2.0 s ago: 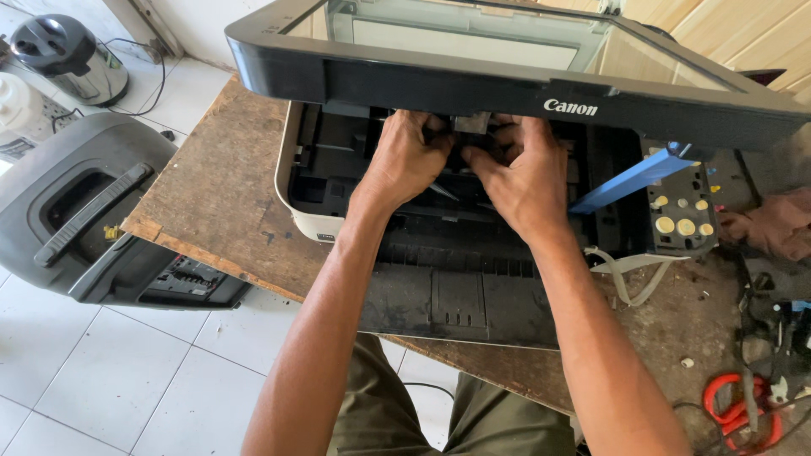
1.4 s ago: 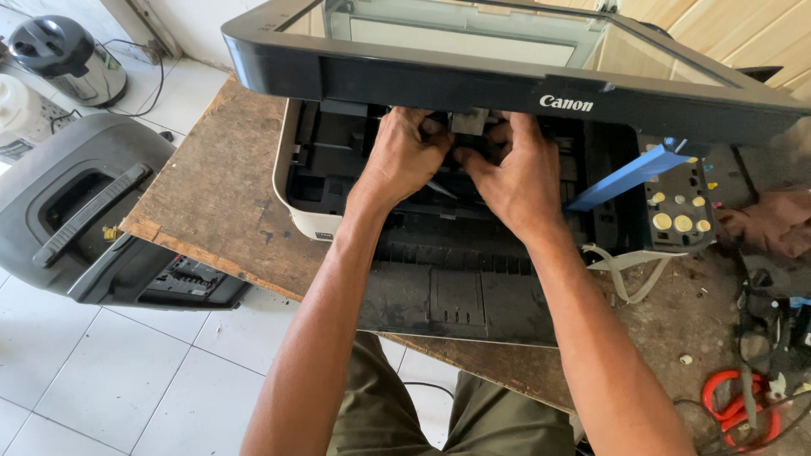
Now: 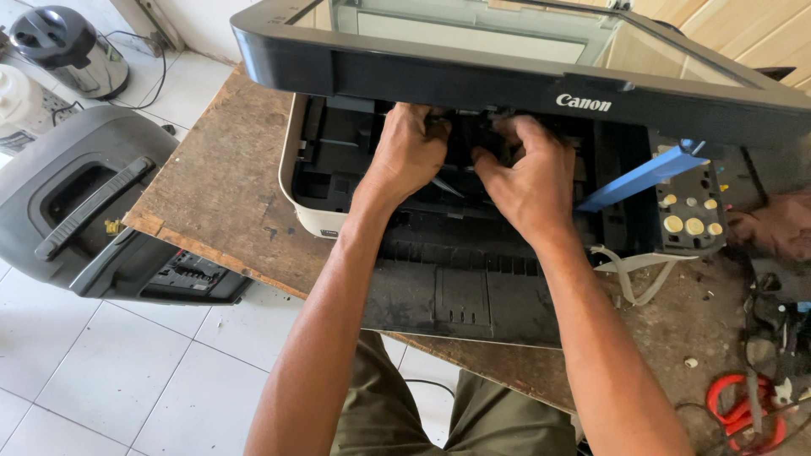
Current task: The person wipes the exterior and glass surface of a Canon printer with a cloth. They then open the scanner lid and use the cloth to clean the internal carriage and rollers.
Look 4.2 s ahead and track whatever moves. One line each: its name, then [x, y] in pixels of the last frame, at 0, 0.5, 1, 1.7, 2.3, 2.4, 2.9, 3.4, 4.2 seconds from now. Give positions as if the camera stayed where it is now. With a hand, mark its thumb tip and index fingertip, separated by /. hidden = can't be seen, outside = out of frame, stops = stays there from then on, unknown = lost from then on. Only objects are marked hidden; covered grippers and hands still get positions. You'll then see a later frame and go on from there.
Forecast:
left hand: [436, 134]/[448, 125] [435, 127]/[439, 120] [454, 135]/[453, 134] [457, 140]/[454, 123] [463, 149]/[454, 131] [465, 151]/[455, 127] [461, 145]/[461, 133] [461, 127]/[457, 145] [461, 130]/[458, 135]
right hand: [477, 152]/[496, 129] [466, 161]/[487, 139] [469, 154]/[479, 139] [465, 159]/[481, 141] [498, 138]/[518, 115] [509, 135]/[546, 96] [517, 138]/[481, 129] [517, 144]/[478, 147] [486, 153]/[479, 142]

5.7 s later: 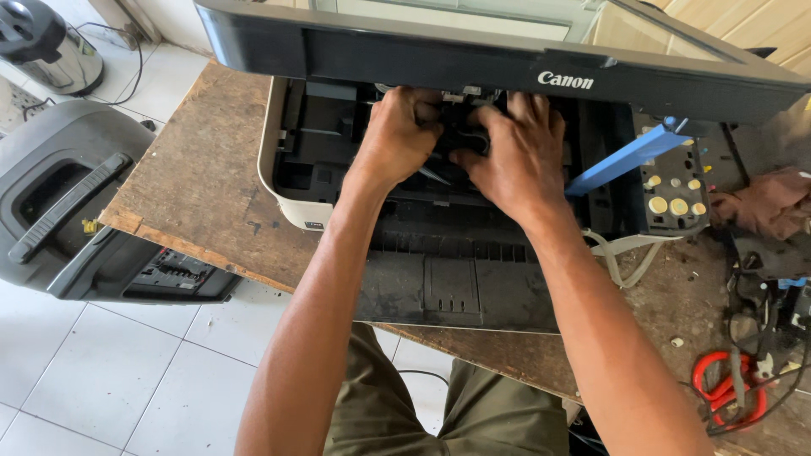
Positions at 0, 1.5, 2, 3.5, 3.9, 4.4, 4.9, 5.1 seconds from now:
black ink cartridge with tubes: [461, 133] hidden hidden [460, 156] [471, 142] [465, 146] [491, 131] [466, 140]
left hand: [441, 131]/[453, 126] [465, 105]/[467, 103] [467, 113]/[471, 95] [398, 108]/[387, 103] [395, 108]/[394, 86] [394, 112]/[387, 70] [397, 109]/[387, 65] [408, 108]/[403, 70]
right hand: [455, 160]/[476, 129] [476, 129]/[489, 96] [470, 123]/[481, 92] [470, 160]/[466, 151] [485, 144]/[478, 132] [475, 147]/[469, 133] [513, 143]/[512, 130] [481, 142]/[473, 127]

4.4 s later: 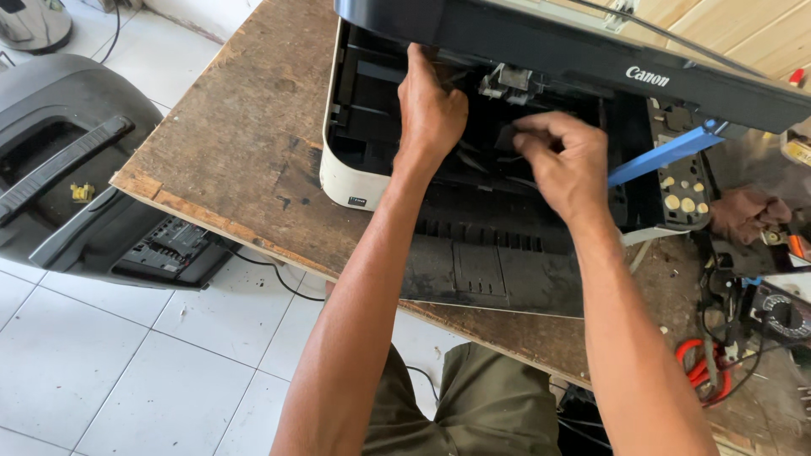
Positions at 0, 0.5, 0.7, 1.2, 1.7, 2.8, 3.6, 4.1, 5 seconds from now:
black ink cartridge with tubes: [507, 137] [538, 124] [512, 131] [493, 127] [493, 121] [500, 125] stops
left hand: [446, 97]/[444, 56] [450, 95]/[445, 51] [458, 95]/[455, 59] [462, 114]/[469, 84] [472, 125]/[470, 95] [487, 140]/[480, 101] [486, 135]/[479, 97] [491, 140]/[488, 102] [486, 138]/[494, 122]
right hand: [517, 138]/[513, 124] [557, 136]/[558, 124] [526, 133]/[520, 118] [496, 143]/[491, 131] [490, 138]/[493, 123] [530, 145]/[530, 114] [536, 147]/[520, 127] [531, 146]/[519, 138] [530, 145]/[515, 124]

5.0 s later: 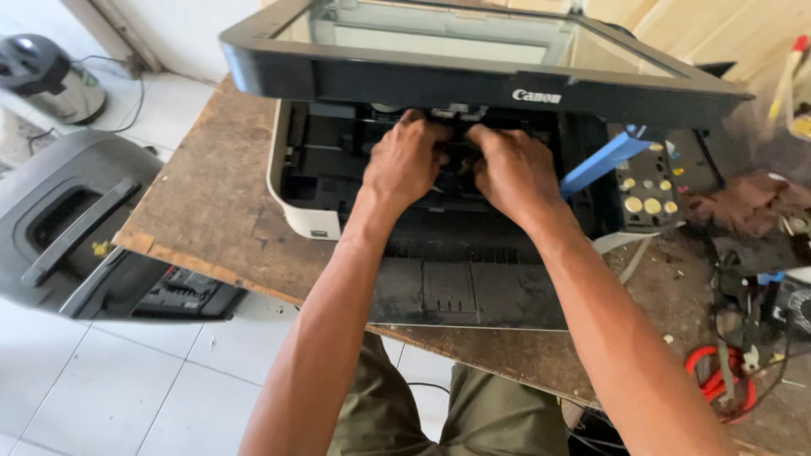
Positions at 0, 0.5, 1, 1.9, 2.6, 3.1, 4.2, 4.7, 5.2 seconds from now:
grey cartridge latch cover: [445, 111] [455, 108] [455, 109] [450, 122] [449, 124] [452, 131] [448, 144] stops
black ink cartridge with tubes: [457, 143] [463, 144] [463, 145] [467, 152] [464, 153] [462, 157] [464, 158] [464, 159] hidden
left hand: [442, 159]/[450, 142] [436, 165]/[438, 100] [437, 163]/[444, 96] [434, 155]/[451, 131] [436, 160]/[447, 137] [439, 170]/[445, 112] [418, 149]/[438, 132] [441, 159]/[443, 120] [424, 152]/[442, 132]
right hand: [483, 162]/[468, 142] [495, 159]/[493, 82] [487, 161]/[499, 84] [483, 161]/[483, 118] [483, 164]/[476, 108] [479, 164]/[477, 108] [475, 165]/[481, 107] [475, 164]/[477, 107] [480, 166]/[475, 109]

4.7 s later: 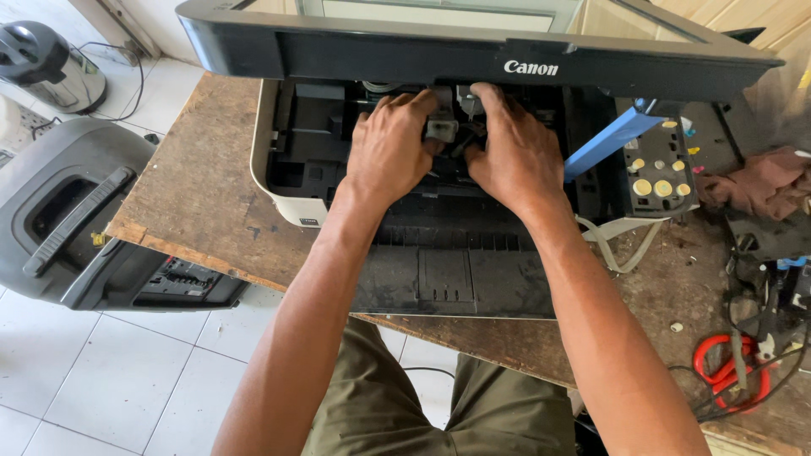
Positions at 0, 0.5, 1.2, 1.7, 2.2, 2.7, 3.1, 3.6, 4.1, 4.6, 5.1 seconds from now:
grey cartridge latch cover: [441, 128] [444, 130] [443, 133] [441, 134] [441, 135] [440, 130] [445, 113] [442, 131] [441, 88] stops
black ink cartridge with tubes: [461, 142] hidden hidden hidden hidden hidden [459, 142] [459, 142] [453, 132] [445, 131] [442, 130]
left hand: [437, 142]/[438, 100] [420, 135]/[438, 114] [421, 140]/[439, 114] [431, 141]/[441, 109] [422, 138]/[438, 117] [424, 145]/[432, 99] [427, 141]/[436, 87] [417, 135]/[442, 105] [409, 116]/[423, 113] [415, 128]/[433, 76] [429, 146]/[416, 81]
right hand: [473, 147]/[474, 86] [478, 149]/[471, 88] [459, 135]/[450, 129] [451, 122]/[449, 89] [452, 128]/[445, 129] [455, 135]/[451, 109] [495, 115]/[500, 86] [489, 110]/[492, 85] [483, 122]/[467, 113] [471, 134]/[458, 134] [446, 149]/[453, 130]

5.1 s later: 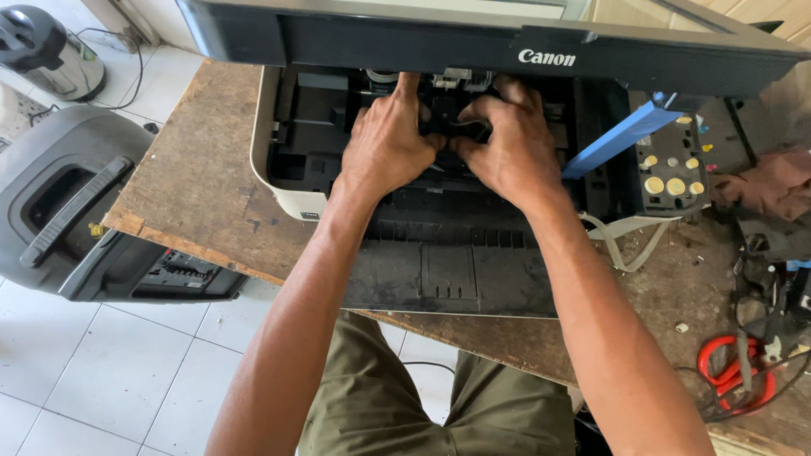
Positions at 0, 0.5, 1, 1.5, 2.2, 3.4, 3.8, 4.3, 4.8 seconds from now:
left hand: [437, 139]/[425, 71] [427, 134]/[425, 75] [431, 130]/[424, 73] [430, 128]/[428, 73] [433, 131]/[424, 84] [438, 133]/[431, 108] [438, 131]/[440, 109] [435, 133]/[439, 118] [448, 141]/[430, 104]
right hand: [453, 143]/[461, 122] [455, 132]/[469, 106] [456, 134]/[464, 103] [452, 132]/[468, 91] [527, 122]/[536, 75] [485, 130]/[480, 112] [482, 129]/[485, 109] [481, 133]/[476, 106] [483, 134]/[480, 115]

